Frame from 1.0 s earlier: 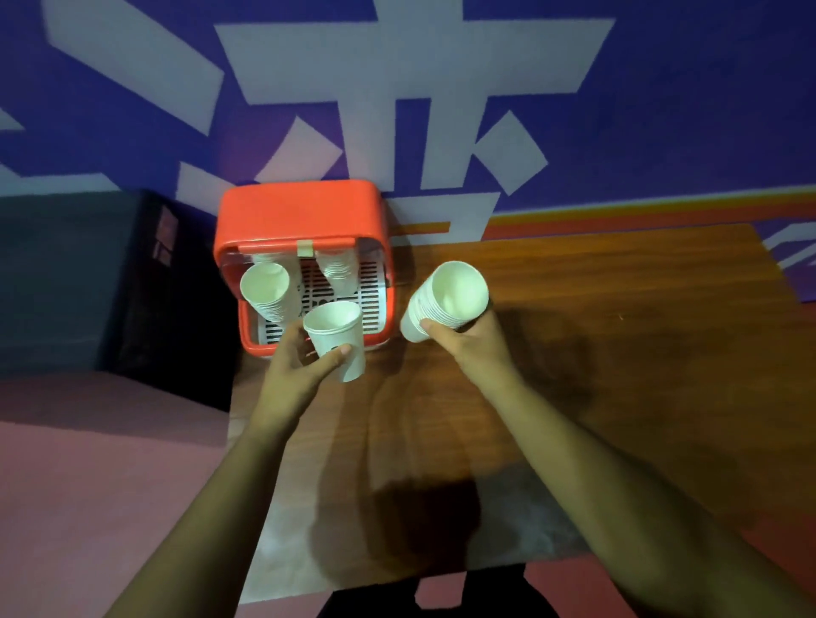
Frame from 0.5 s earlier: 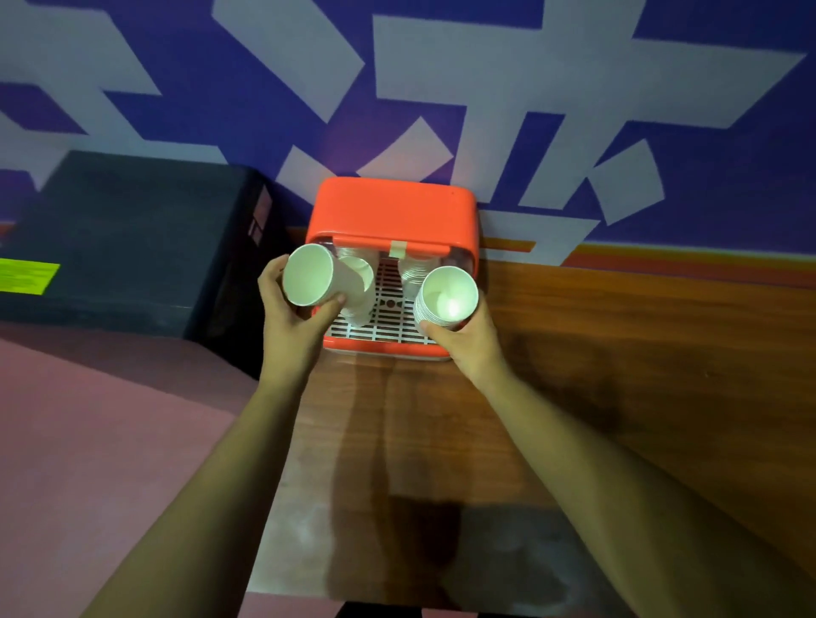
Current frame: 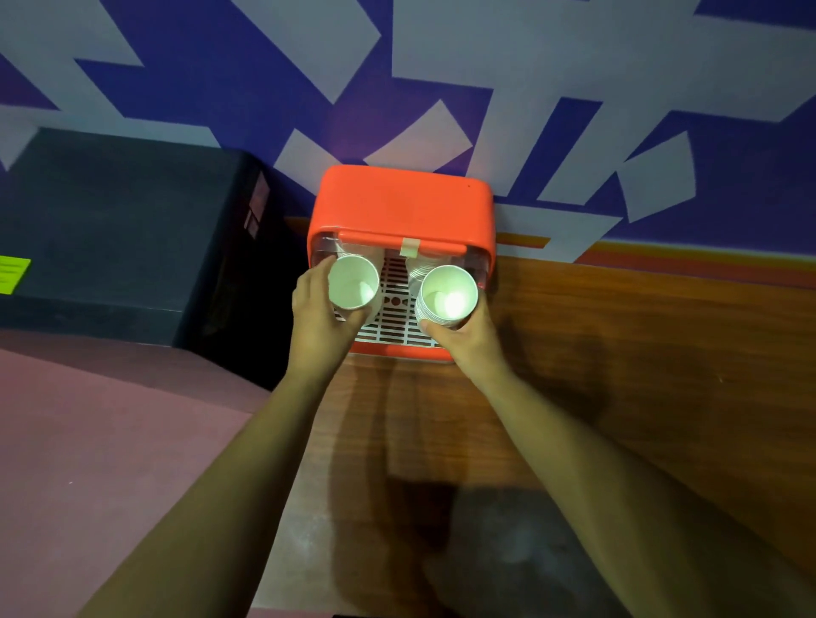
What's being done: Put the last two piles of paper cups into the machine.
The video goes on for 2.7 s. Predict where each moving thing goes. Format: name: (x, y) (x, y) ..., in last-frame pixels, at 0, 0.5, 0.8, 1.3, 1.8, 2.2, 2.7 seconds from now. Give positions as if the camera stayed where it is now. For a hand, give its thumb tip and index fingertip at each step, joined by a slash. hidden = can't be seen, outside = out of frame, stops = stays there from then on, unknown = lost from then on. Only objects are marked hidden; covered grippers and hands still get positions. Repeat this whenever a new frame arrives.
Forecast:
single white paper cup: (353, 285) (357, 281) (360, 277) stops
stack of white paper cups: (446, 297) (436, 290) (427, 286) (427, 285) (410, 285) stops
stack of white paper cups: (362, 308) (359, 297) (362, 291) stops
clear machine lid with orange handle: (402, 245) (402, 245) (402, 245) (402, 245) (401, 243) (393, 266) (393, 313)
left hand: (369, 307)/(339, 259) (378, 319)/(331, 267) (378, 317)/(348, 270) (380, 311)/(348, 265) (358, 337)/(323, 286) (356, 342)/(330, 291) (348, 340)/(325, 297)
right hand: (418, 326)/(456, 284) (411, 320)/(446, 282) (404, 318)/(437, 280) (406, 317)/(439, 280) (413, 271)/(426, 226) (400, 310)/(409, 261) (403, 372)/(406, 324)

